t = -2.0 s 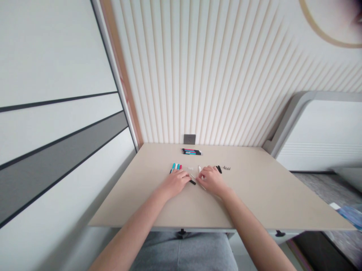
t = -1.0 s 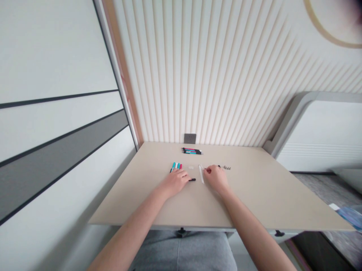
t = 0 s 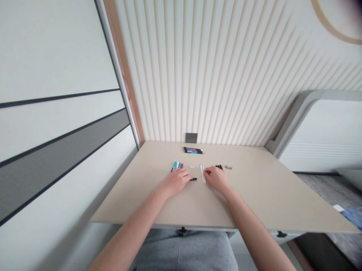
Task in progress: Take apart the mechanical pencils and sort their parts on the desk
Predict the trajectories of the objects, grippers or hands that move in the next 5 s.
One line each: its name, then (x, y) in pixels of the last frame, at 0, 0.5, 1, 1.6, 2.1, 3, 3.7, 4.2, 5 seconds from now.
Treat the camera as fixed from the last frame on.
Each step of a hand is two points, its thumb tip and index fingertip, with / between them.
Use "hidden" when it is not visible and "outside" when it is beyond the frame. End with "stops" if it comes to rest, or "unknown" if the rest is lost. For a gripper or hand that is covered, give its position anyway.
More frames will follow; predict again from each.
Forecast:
black pencil grip: (193, 179) (193, 179) (194, 179) (193, 179) (191, 176) (193, 173) (193, 172) (215, 162) (217, 168)
right hand: (206, 173)/(205, 175) (206, 183)/(203, 173) (203, 181)/(202, 175) (203, 181)/(201, 175) (198, 178)/(197, 174) (196, 175)/(195, 175) (194, 177)/(192, 177) (216, 164)/(213, 158) (216, 167)/(215, 165)

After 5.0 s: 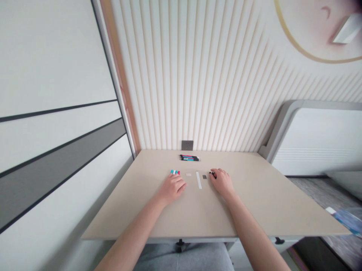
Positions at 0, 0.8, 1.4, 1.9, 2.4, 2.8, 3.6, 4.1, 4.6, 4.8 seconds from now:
teal mechanical pencil barrel: (188, 160) (188, 160) (188, 160) (188, 160) (188, 159) (187, 179) stops
black pencil grip: hidden hidden hidden hidden (197, 160) (200, 177) (201, 177) (200, 178) (200, 179) (200, 181)
left hand: (186, 184)/(184, 188) (177, 175)/(178, 180) (176, 177)/(177, 171) (170, 173)/(172, 172) (171, 174)/(173, 171) (181, 179)/(182, 176) stops
right hand: (213, 174)/(211, 171) (220, 175)/(218, 173) (206, 166)/(203, 163) (200, 163)/(197, 161) (200, 161)/(199, 162) (201, 180)/(200, 180) (205, 176)/(205, 183) (207, 175)/(202, 179) (202, 181)/(201, 180) (201, 182)/(199, 182)

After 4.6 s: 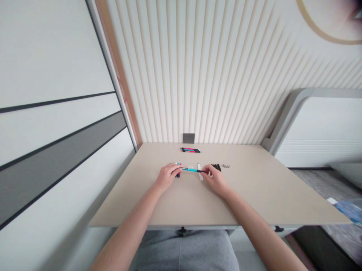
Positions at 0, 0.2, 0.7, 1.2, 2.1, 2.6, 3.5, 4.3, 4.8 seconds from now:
teal mechanical pencil barrel: (189, 169) (190, 171) (190, 172) (186, 167) (190, 175) (188, 176) (163, 160) (166, 165) (168, 167)
black pencil grip: (201, 172) (201, 174) (204, 174) (208, 174) (202, 179) stops
thin white lead tube: hidden hidden hidden (198, 170) (191, 181) stops
left hand: (181, 169)/(184, 168) (182, 170)/(185, 168) (183, 171)/(185, 170) (179, 167)/(182, 166) (184, 174)/(184, 174) (184, 174)/(184, 173) (161, 163)/(163, 161) (163, 169)/(163, 169) (166, 169)/(165, 171)
right hand: (203, 173)/(202, 173) (202, 174)/(200, 174) (202, 176)/(199, 174) (204, 173)/(203, 176) (197, 180)/(195, 177) (196, 181)/(197, 182) (215, 170)/(213, 169) (212, 170)/(212, 172) (212, 166)/(208, 164)

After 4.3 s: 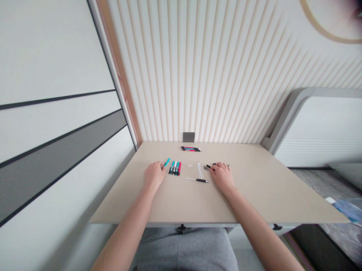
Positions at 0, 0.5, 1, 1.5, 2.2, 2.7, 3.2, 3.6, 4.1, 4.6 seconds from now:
left hand: (163, 167)/(163, 167) (166, 167)/(165, 170) (167, 166)/(167, 166) (169, 169)/(170, 169) (169, 168)/(170, 167) (176, 167)/(177, 168) (179, 170)/(181, 171) stops
right hand: (212, 169)/(211, 171) (212, 165)/(208, 163) (199, 165)/(197, 166) (196, 166)/(192, 164) (215, 166)/(215, 166) (213, 166)/(214, 169) (213, 167)/(214, 167) (215, 167)/(211, 166) (212, 167)/(210, 167) (212, 168)/(210, 169)

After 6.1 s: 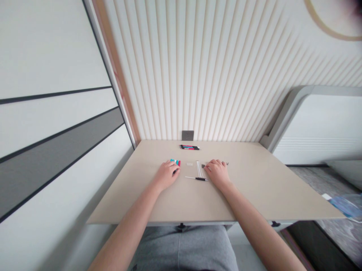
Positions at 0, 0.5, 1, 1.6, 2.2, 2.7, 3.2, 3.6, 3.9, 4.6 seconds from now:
black pencil grip: (200, 179) (198, 179) (197, 175) (200, 172) (193, 179) (197, 179) (191, 179) stops
thin white lead tube: (191, 178) (191, 177) (189, 175) (185, 164) (188, 169) (208, 167) (200, 171) (195, 172) (195, 170) (196, 165)
left hand: (179, 170)/(180, 172) (180, 172)/(183, 172) (185, 176)/(186, 178) (178, 166)/(178, 168) (184, 171)/(186, 171) (193, 184)/(198, 179) (187, 180)/(192, 181) (186, 181)/(192, 181) (186, 182)/(191, 181) (179, 166)/(183, 164)
right hand: (206, 167)/(207, 169) (198, 180)/(197, 179) (195, 176)/(194, 176) (198, 173)/(195, 173) (195, 175)/(190, 168) (208, 167)/(203, 166) (208, 170)/(199, 169) (200, 175)/(198, 174) (198, 178)/(196, 178) (196, 173)/(197, 175)

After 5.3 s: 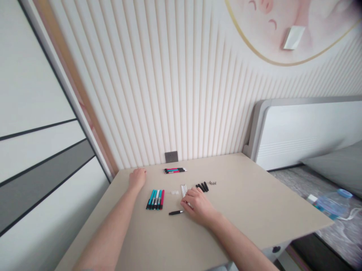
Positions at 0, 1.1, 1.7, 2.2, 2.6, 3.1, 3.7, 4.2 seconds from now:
black pencil grip: (175, 212) (175, 212) (176, 213) (176, 214) (176, 213) (178, 206) (179, 205) (180, 204)
small metal spring: hidden (142, 234) (180, 211) (181, 210) hidden hidden hidden hidden
left hand: (145, 173)/(146, 176) (176, 202)/(177, 200) (182, 216)/(180, 216) (182, 215)/(181, 216) (182, 213)/(181, 214) (180, 210)/(181, 209) (181, 207)/(184, 205) (179, 206)/(183, 205)
right hand: (183, 204)/(184, 207) (185, 200)/(182, 196) (195, 194)/(193, 193) (194, 194)/(192, 193) (194, 195)/(192, 193) (182, 206)/(184, 212) (184, 204)/(184, 208) (184, 204)/(182, 206)

